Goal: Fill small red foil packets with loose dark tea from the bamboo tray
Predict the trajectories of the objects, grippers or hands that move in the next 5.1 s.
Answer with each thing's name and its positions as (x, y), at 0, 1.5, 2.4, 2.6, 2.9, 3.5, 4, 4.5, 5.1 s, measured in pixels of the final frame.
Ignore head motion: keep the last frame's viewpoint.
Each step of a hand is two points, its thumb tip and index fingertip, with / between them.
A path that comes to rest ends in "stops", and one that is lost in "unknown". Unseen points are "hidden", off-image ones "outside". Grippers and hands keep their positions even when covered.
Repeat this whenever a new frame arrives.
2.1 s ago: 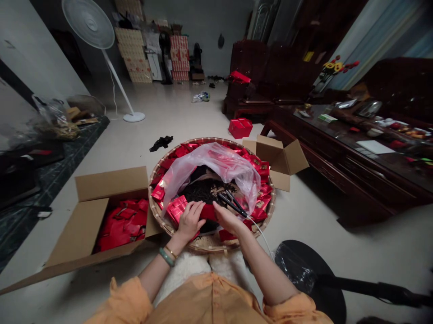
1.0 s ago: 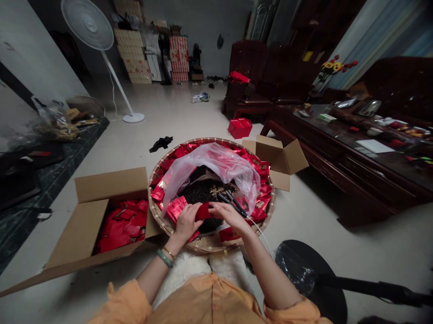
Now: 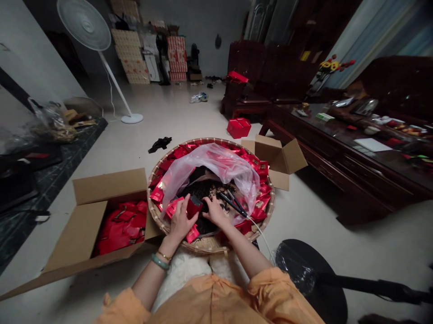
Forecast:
red foil packet: (194, 208) (192, 213) (194, 211) (195, 213) (200, 209) stops
left hand: (196, 211)/(190, 195) (187, 212)/(195, 208) (189, 210)/(193, 207) (192, 210)/(195, 209) (199, 206)/(203, 205) (202, 205)/(206, 203) (199, 207)/(203, 204) (199, 211)/(203, 209) (197, 211)/(202, 209)
right hand: (205, 214)/(203, 201) (197, 208)/(198, 190) (221, 188)/(214, 189) (222, 187)/(214, 186) (220, 181)/(214, 181) (217, 179)/(204, 182) (208, 190)/(203, 188) (202, 199)/(200, 199) (209, 191)/(209, 183)

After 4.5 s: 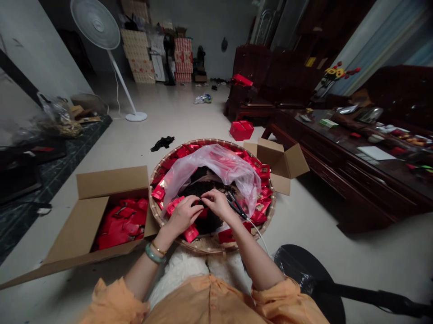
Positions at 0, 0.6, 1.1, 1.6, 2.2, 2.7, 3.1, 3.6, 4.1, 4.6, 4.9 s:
red foil packet: (203, 212) (201, 211) (200, 209) (204, 200) (205, 205) (207, 217) (206, 215) (207, 229) (208, 226) (210, 221) (206, 219)
left hand: (200, 210)/(204, 208) (198, 210)/(202, 208) (201, 216)/(199, 200) (190, 199)/(188, 207) (210, 211)/(210, 202) (208, 211)/(213, 215) (206, 209)/(211, 213) (212, 211)/(214, 221) (216, 219)/(214, 214) (217, 229)/(215, 216) (210, 219)/(210, 211)
right hand: (203, 199)/(201, 198) (210, 191)/(211, 183) (202, 208)/(207, 212) (213, 194)/(220, 205) (210, 196)/(213, 197) unknown

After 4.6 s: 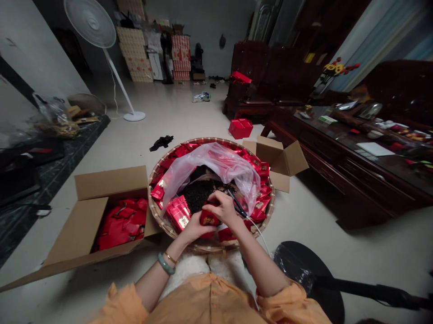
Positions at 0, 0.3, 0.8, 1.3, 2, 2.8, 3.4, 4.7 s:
red foil packet: (209, 220) (205, 218) (204, 218) (201, 222) (201, 223) (202, 228) stops
black corded heat sealer: (239, 208) (239, 208) (239, 208) (239, 208) (231, 201) (218, 205) (219, 209) (216, 209)
left hand: (216, 228)/(214, 215) (210, 218)/(209, 210) (206, 211)/(205, 205) (206, 207)/(205, 208) (210, 216)/(210, 212) (215, 222)/(213, 217) (206, 205)/(209, 204) (209, 206)/(210, 209)
right hand: (203, 206)/(210, 205) (206, 220)/(206, 212) (207, 212)/(207, 209) (211, 206)/(210, 206) (230, 205)/(233, 195) (218, 209)/(216, 204) (216, 211)/(215, 211) (208, 208)/(213, 212)

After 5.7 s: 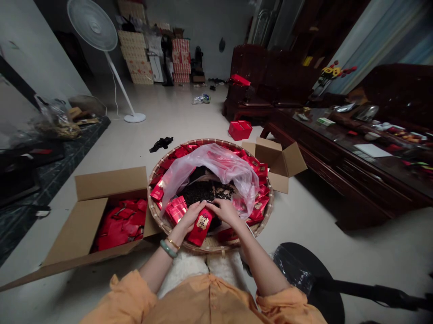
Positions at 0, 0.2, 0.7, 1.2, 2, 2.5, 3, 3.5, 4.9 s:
red foil packet: (200, 227) (202, 224) (202, 222) (202, 223) (203, 221) (204, 219) (246, 156) hidden hidden
red foil packet: hidden hidden hidden hidden hidden hidden hidden (186, 222) (202, 208)
black corded heat sealer: (214, 205) (215, 203) (215, 202) (215, 202) (231, 204) (232, 206) (234, 209) stops
left hand: (208, 202)/(207, 206) (210, 200)/(208, 204) (210, 199)/(210, 204) (214, 204)/(214, 208) (207, 197)/(211, 205) (205, 197)/(210, 207) (189, 196)/(190, 195) (183, 215)/(180, 201) (201, 207)/(200, 215)
right hand: (206, 204)/(212, 209) (208, 202)/(213, 207) (209, 201)/(212, 204) (211, 200)/(213, 204) (216, 198)/(218, 197) (215, 200)/(218, 203) (251, 168)/(256, 166) (195, 223)/(197, 220) (210, 204)/(208, 195)

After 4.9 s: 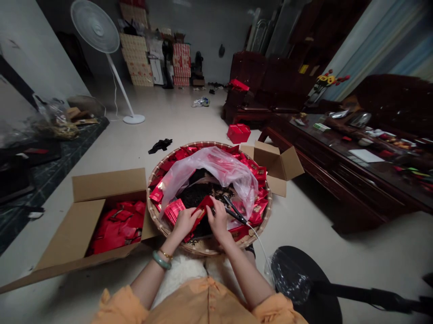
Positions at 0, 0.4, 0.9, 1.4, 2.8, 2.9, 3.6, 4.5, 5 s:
red foil packet: (202, 211) (203, 212) (205, 213) (202, 216) (204, 213) (205, 214) (205, 220) stops
left hand: (201, 210)/(201, 217) (201, 211)/(201, 217) (204, 212)/(203, 219) (204, 212)/(202, 222) (200, 212)/(202, 206) (201, 214)/(204, 208) (202, 211)/(207, 211) (196, 206)/(200, 209) (194, 204)/(199, 206)
right hand: (210, 207)/(208, 198) (212, 204)/(210, 200) (210, 205)/(212, 198) (209, 209)/(208, 198) (213, 215)/(211, 211) (213, 217)/(211, 212) (214, 219)/(207, 220) (218, 213)/(209, 211) (219, 214)/(208, 215)

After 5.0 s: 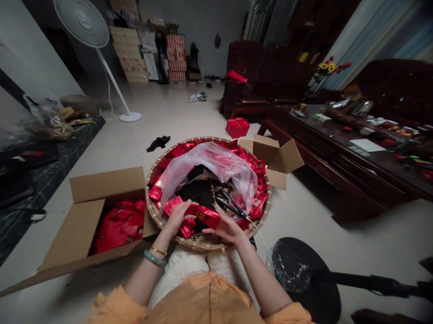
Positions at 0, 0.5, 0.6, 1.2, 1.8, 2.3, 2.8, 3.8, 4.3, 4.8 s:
red foil packet: (204, 216) (203, 218) (202, 217) (208, 215) (202, 211) (193, 204) (190, 203) (186, 202) (190, 204) (196, 204)
handful of dark tea leaves: hidden hidden hidden hidden hidden hidden hidden hidden (209, 203) (215, 194)
left hand: (192, 201)/(198, 203) (193, 202)/(199, 205) (191, 200)/(197, 204) (201, 221)/(206, 203) (199, 219)/(202, 206) (191, 210)/(191, 199) (190, 207)/(188, 198) (187, 206)/(184, 196) (192, 207)/(187, 191) (196, 208)/(195, 196)
right hand: (218, 210)/(207, 211) (219, 207)/(205, 215) (218, 206)/(203, 216) (217, 200)/(201, 208) (211, 198)/(202, 207) (209, 226)/(213, 203) (203, 212)/(204, 195) (200, 210)/(196, 201) (217, 194)/(210, 196) (223, 186)/(218, 187)

